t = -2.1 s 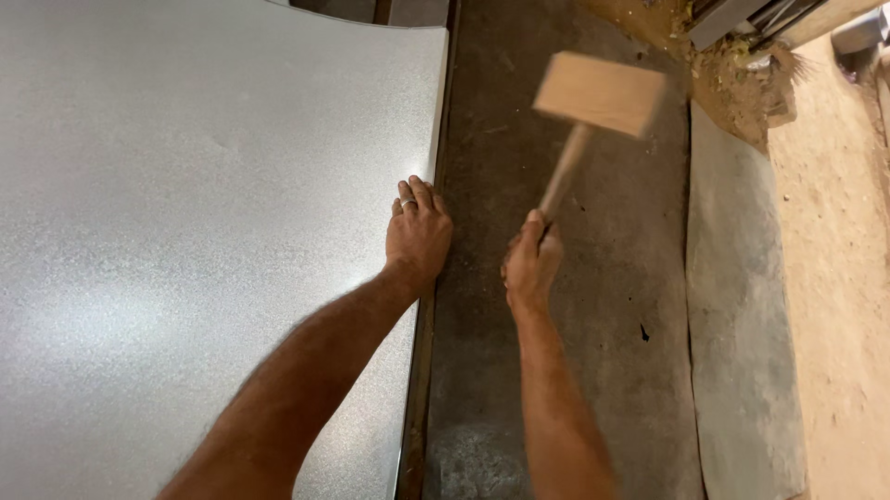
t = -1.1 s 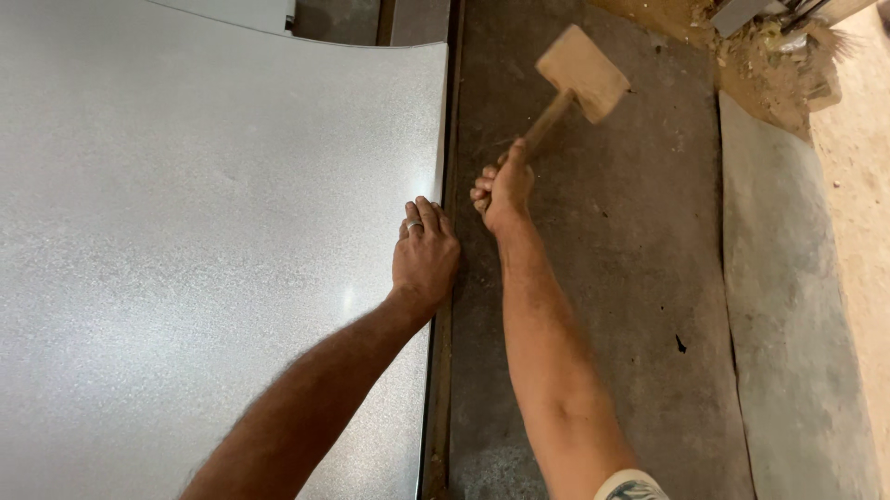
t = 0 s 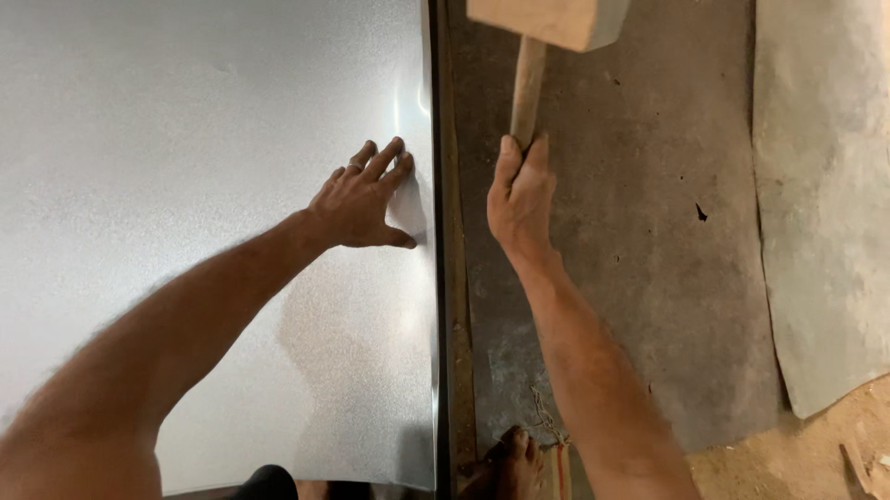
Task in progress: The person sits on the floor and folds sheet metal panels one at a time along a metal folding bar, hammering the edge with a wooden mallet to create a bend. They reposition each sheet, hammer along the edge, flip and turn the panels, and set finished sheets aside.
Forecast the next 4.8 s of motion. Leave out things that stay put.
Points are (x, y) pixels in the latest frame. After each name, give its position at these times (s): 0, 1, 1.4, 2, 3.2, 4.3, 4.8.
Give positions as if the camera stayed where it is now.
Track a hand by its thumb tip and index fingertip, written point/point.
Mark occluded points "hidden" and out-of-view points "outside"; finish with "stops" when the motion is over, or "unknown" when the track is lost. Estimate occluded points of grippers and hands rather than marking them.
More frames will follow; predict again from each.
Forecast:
wooden mallet: (535, 33) (514, 219) (581, 329) (602, 266) (553, 36) (523, 310) (502, 361)
sheet metal panel: (195, 174) (203, 209) (207, 206) (211, 202) (186, 167) (195, 248) (207, 261)
right hand: (515, 137)/(515, 136) (510, 330)/(509, 336) (528, 418)/(523, 427) (535, 361)/(519, 377) (511, 119)/(497, 149) (504, 378)/(491, 396) (497, 434)/(480, 447)

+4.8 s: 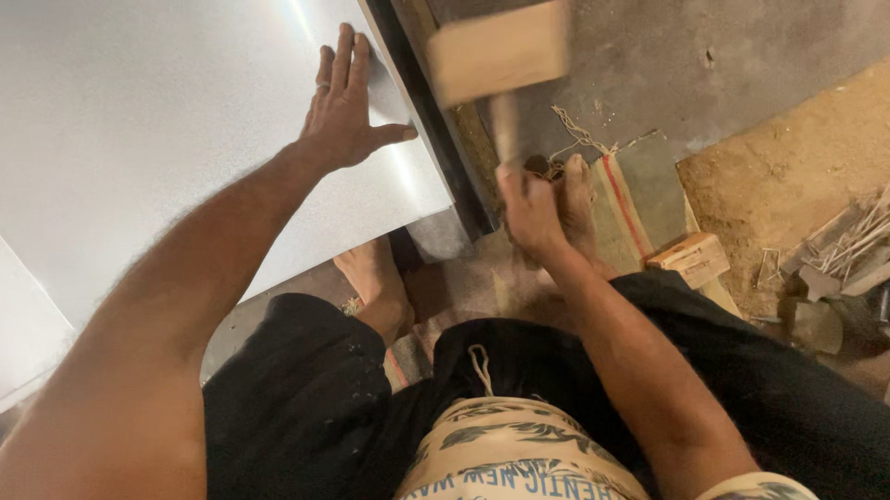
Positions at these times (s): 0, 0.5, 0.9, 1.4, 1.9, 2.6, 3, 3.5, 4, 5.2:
wooden mallet: (501, 78) (563, 136) (492, 153) outside outside outside outside outside outside outside
sheet metal panel: (146, 69) (161, 68) (150, 60) (117, 40) (118, 52) (94, 26) (84, 21) (93, 24) (106, 24) (115, 36)
left hand: (412, 136)/(361, 32) (405, 139)/(355, 38) (409, 139)/(360, 37) (375, 70)/outside (381, 80)/outside outside outside outside outside outside
right hand: (521, 156)/(513, 183) (536, 221)/(532, 249) (524, 218)/(529, 242) (473, 55)/(477, 91) outside/(454, 0) outside outside outside outside outside

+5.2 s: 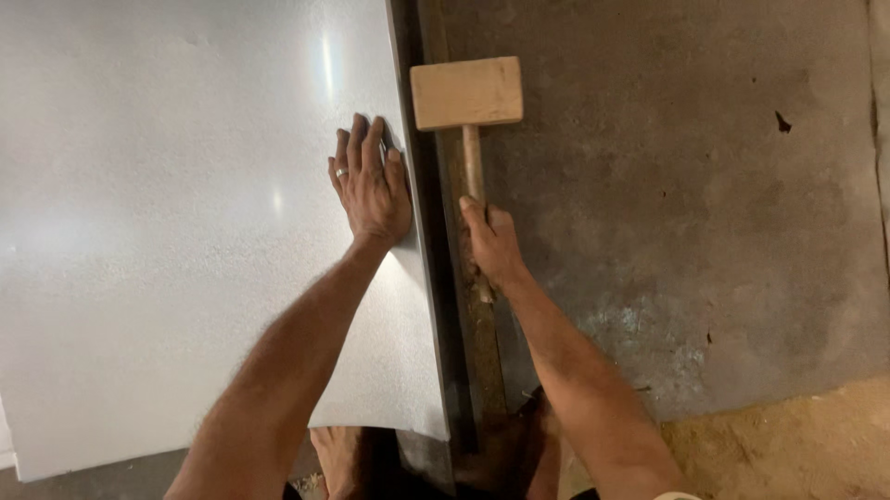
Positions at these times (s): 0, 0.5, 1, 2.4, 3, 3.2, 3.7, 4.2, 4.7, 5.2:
wooden mallet: (469, 114) (488, 289) (668, 390) outside (671, 427) (670, 418) (804, 320) outside outside outside
sheet metal panel: (188, 174) (195, 171) (197, 158) (804, 211) (611, 168) (616, 150) (624, 135) (633, 132) (632, 118) (636, 110)
left hand: (394, 150)/(378, 114) (348, 254)/(345, 210) (138, 432)/(155, 423) (626, 365)/(610, 330) (441, 254)/(446, 224) (448, 253)/(446, 225) (459, 241)/(462, 216) (450, 197)/(454, 174) (459, 197)/(458, 182) (453, 207)/(458, 181)
right hand: (474, 194)/(476, 222) (493, 345)/(491, 366) (641, 428)/(661, 440) (476, 398)/(475, 398) (614, 451)/(652, 471) (628, 457)/(660, 475) (711, 391)/(717, 388) (542, 50)/(536, 78) outside outside

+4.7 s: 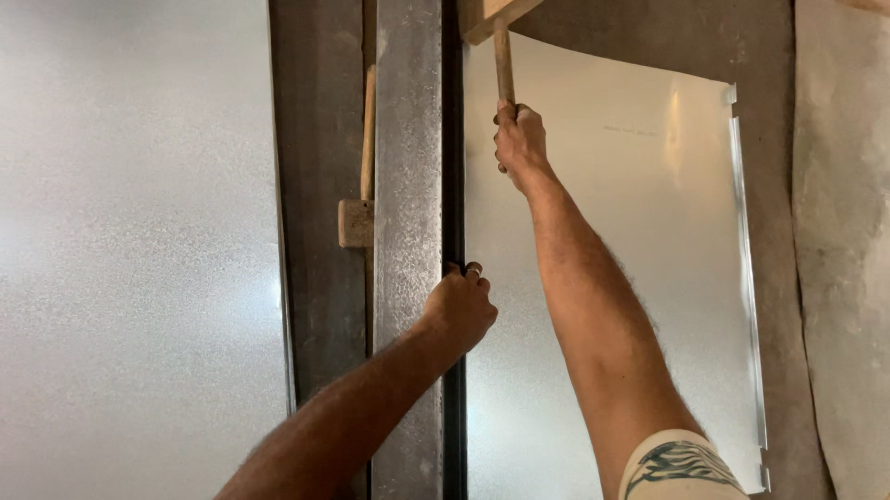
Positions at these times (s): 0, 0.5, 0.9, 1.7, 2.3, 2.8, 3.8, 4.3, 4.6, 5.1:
wooden mallet: (499, 21) (501, 29) (531, 53) (534, 111) (515, 168) (532, 215) (519, 343) (507, 390) (595, 457) (535, 476)
sheet metal panel: (619, 271) (623, 266) (616, 264) (609, 266) (608, 264) (602, 266) (608, 356) (602, 380) (662, 435) (555, 459)
left hand: (465, 328)/(464, 311) (459, 338)/(465, 311) (471, 346)/(464, 310) (474, 340)/(467, 308) (472, 339)/(466, 310) (468, 327)/(461, 305) (442, 471)/(452, 430) outside/(448, 486) (453, 352)/(479, 340) outside/(344, 489)
right hand: (505, 95)/(497, 119) (511, 102)/(503, 126) (517, 132)/(508, 153) (519, 191)/(511, 211) (517, 248)/(511, 263) (515, 300)/(506, 315) (505, 412)/(505, 427) (508, 471)/(507, 481) outside outside

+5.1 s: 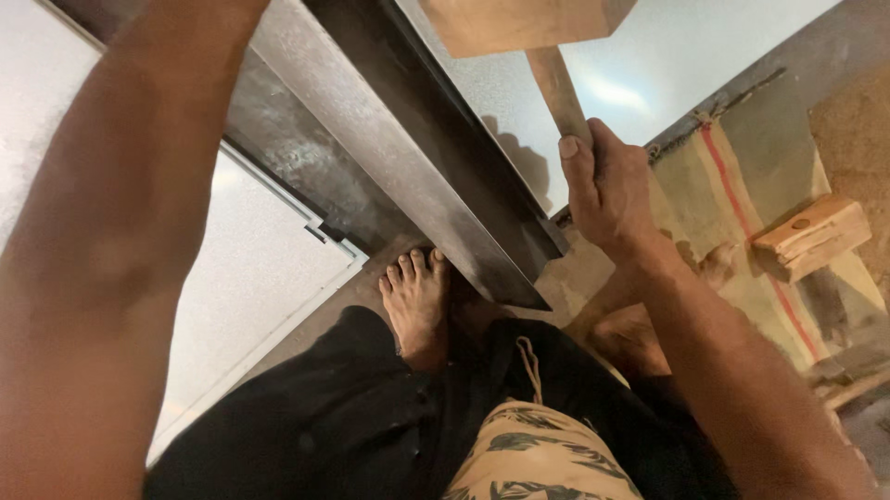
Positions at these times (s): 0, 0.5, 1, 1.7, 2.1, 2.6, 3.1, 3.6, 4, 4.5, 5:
wooden mallet: (535, 35) (557, 100) (573, 171) (594, 198) (578, 136) (548, 7) outside outside outside outside outside
sheet metal panel: (654, 42) (646, 92) (499, 92) (517, 105) (481, 48) outside outside outside outside outside outside
left hand: (424, 224)/(409, 213) (431, 253)/(412, 254) (425, 256)/(414, 253) (425, 254)/(413, 251) (431, 259)/(419, 258) (370, 37)/(377, 12) (464, 119)/(433, 106) (473, 114)/(454, 96) (486, 109)/(458, 65) (258, 100)/(179, 106) (163, 135)/(90, 60)
right hand: (565, 134)/(573, 160) (589, 197)/(596, 210) (606, 252)/(620, 261) (614, 281)/(628, 291) (592, 223)/(604, 234) (575, 128)/(587, 155) outside/(496, 2) outside outside outside outside

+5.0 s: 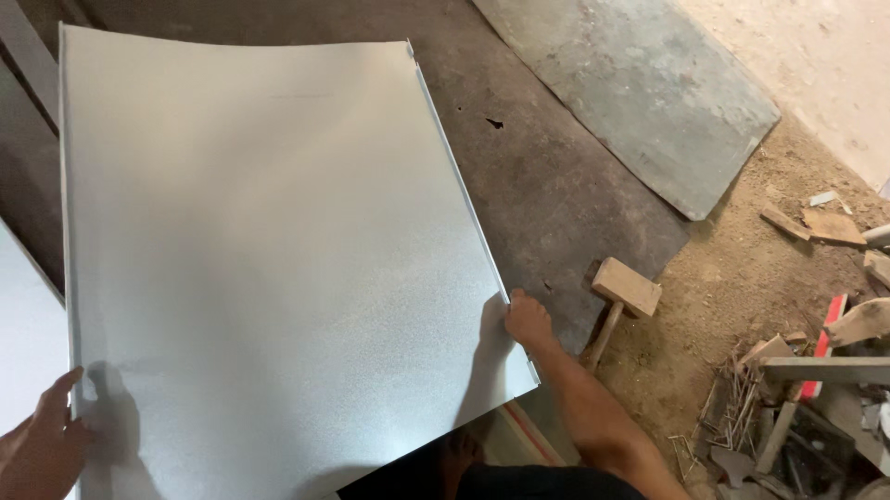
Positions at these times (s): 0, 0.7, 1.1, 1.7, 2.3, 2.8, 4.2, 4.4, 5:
wooden mallet: (620, 299) (620, 299) (620, 299) (620, 299) (620, 299) (620, 299) (634, 277) (607, 175) (146, 60)
sheet metal panel: (271, 257) (213, 208) (219, 219) (269, 186) (369, 214) (388, 206) (371, 203) (363, 201) (348, 184)
left hand: (90, 412)/(72, 361) (340, 343)/(340, 333) (137, 458)/(148, 432) (210, 331)/(228, 318) (265, 255)/(268, 251) (247, 275)/(249, 254) (261, 297)/(252, 275) (261, 294)/(248, 270) (259, 292)/(256, 269)
right hand: (502, 303)/(515, 299) (350, 461)/(332, 427) (445, 351)/(444, 319) (433, 344)/(434, 339) (419, 398)/(429, 386) (340, 396)/(344, 388) (601, 278)/(613, 285) (580, 252)/(585, 260) (197, 121)/(205, 142)

